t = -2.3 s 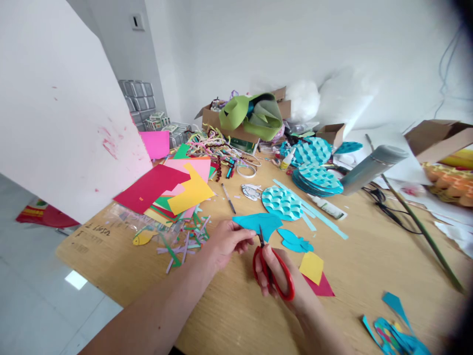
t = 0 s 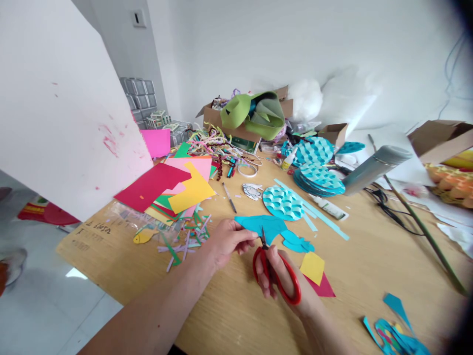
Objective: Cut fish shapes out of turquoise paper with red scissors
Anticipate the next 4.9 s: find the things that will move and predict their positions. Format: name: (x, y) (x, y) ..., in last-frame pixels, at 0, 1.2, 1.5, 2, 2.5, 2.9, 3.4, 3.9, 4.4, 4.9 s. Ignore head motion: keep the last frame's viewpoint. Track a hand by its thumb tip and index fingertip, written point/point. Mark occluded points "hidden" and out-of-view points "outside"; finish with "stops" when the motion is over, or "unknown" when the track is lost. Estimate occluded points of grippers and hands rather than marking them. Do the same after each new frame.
left hand: (261, 234)/(253, 242) (262, 235)/(255, 241) (261, 235)/(254, 241) (261, 236)/(254, 242) (262, 235)/(255, 241) (262, 235)/(254, 241) (258, 225)/(249, 233) (256, 222)/(250, 230) (257, 224)/(250, 232) (260, 231)/(253, 237)

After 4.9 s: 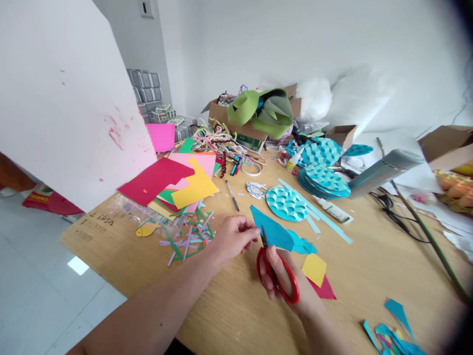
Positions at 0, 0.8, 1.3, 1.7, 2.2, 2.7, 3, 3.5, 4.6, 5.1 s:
turquoise paper piece: (273, 231) (272, 231) (271, 231) (271, 231) (271, 231) (269, 232) (265, 236) (261, 222) (257, 229) (256, 229)
left hand: (264, 230)/(257, 236) (263, 232)/(257, 237) (263, 232)/(257, 237) (263, 231)/(256, 237) (263, 232)/(255, 237) (259, 220)/(251, 220) (258, 221)/(257, 217) (253, 217)/(250, 219) (267, 233)/(258, 237) (267, 232)/(257, 236)
right hand: (265, 244)/(262, 272) (266, 246)/(258, 271) (266, 243)/(260, 274) (264, 244)/(261, 274) (265, 244)/(262, 273) (262, 245)/(262, 276) (255, 252)/(260, 280) (263, 244)/(259, 272) (271, 246)/(261, 272) (271, 246)/(260, 273)

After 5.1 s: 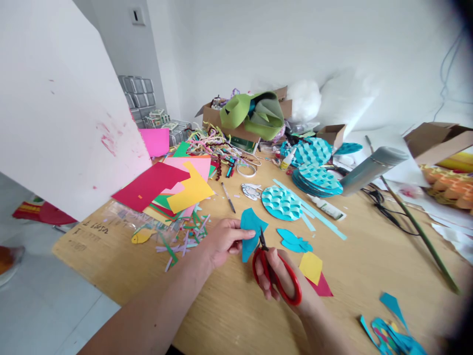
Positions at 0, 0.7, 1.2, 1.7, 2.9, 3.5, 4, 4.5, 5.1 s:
right hand: (265, 246)/(256, 274) (262, 246)/(259, 277) (264, 245)/(259, 277) (263, 244)/(259, 277) (265, 249)/(264, 281) stops

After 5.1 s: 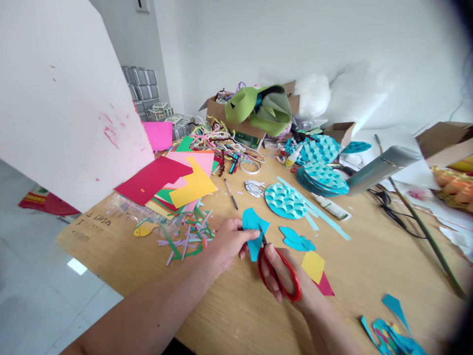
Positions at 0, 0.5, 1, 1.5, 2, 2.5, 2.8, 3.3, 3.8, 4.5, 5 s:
turquoise paper piece: (253, 231) (254, 230) (253, 231) (254, 235) (254, 235) (255, 236) (254, 237) (255, 237) (254, 238) (254, 244) (254, 244)

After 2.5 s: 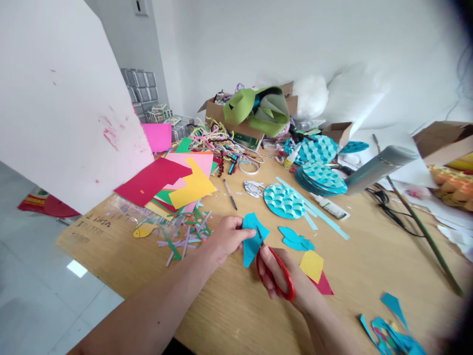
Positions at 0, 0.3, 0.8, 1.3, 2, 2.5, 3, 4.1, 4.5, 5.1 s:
turquoise paper piece: (253, 236) (253, 237) (254, 237) (253, 238) (252, 243) (253, 244) (253, 244) (254, 246) stops

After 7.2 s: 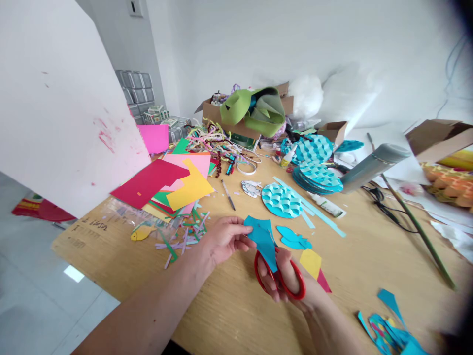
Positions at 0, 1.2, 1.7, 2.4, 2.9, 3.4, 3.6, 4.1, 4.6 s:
red-handled scissors: (276, 271) (276, 275) (279, 277) (281, 280) (280, 279) stops
turquoise paper piece: (263, 239) (267, 245) (270, 248) stops
left hand: (256, 228)/(250, 228) (260, 235)/(256, 232) (265, 237)/(256, 238) stops
right hand: (278, 247)/(260, 273) (248, 263)/(257, 272) (253, 268)/(258, 274) (251, 266)/(256, 269) (257, 258)/(259, 268) (257, 257)/(263, 270) (258, 258)/(264, 272) (257, 258)/(262, 270) (249, 261)/(257, 268)

